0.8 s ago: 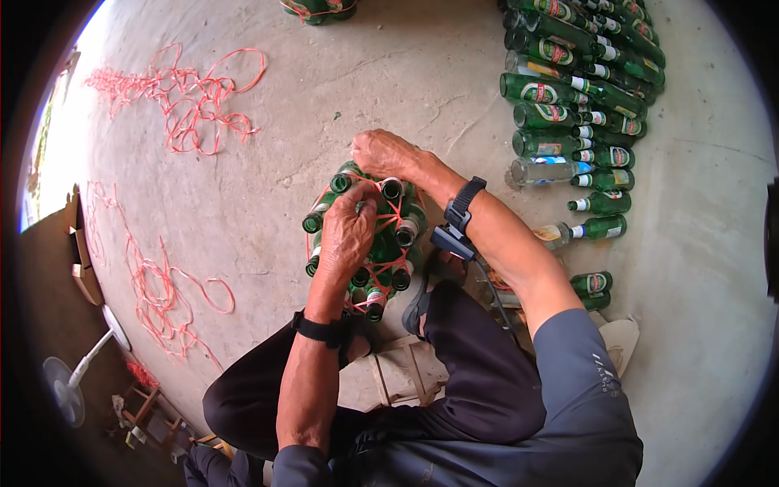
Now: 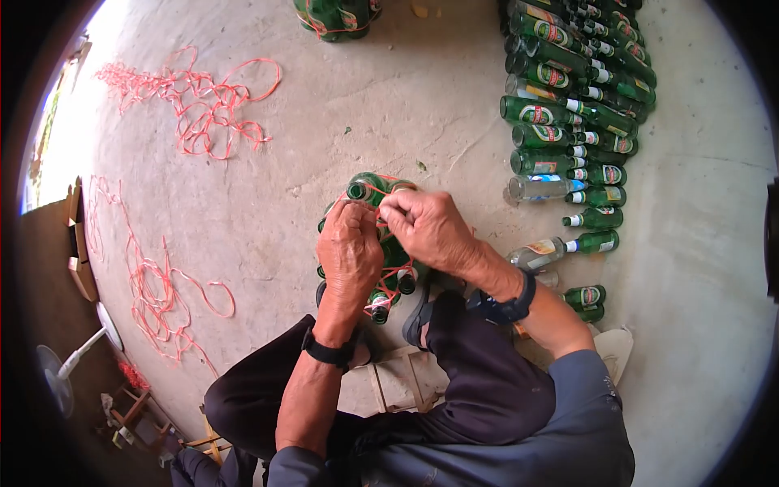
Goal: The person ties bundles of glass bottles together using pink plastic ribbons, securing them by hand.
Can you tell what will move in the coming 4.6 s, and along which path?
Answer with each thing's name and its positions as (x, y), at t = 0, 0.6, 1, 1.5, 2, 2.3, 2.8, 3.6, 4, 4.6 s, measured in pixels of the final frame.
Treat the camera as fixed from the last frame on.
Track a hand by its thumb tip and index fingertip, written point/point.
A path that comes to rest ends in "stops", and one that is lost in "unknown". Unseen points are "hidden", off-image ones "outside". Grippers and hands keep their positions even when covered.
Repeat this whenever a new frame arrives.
pink plastic ribbon: (380, 212) (386, 215) (388, 208) (383, 209) (394, 223) (390, 216) (389, 219) (396, 196) (395, 192) (386, 192)
left hand: (367, 215)/(368, 218) (390, 248)/(390, 247) (371, 231)/(386, 209) (372, 231)/(377, 219) (357, 242)/(362, 234) (361, 262)/(362, 253) (360, 259)/(365, 253) (364, 260)/(367, 253) (370, 259)/(368, 250) (378, 273)/(368, 240)
right hand: (389, 211)/(393, 213) (387, 211)/(382, 221) (387, 219)/(396, 232) (380, 237)/(385, 241) (424, 173)/(418, 160) (412, 182)/(414, 186) (429, 198)/(432, 208) (440, 144)/(418, 156) (423, 127)/(412, 152) (412, 128)/(401, 144)

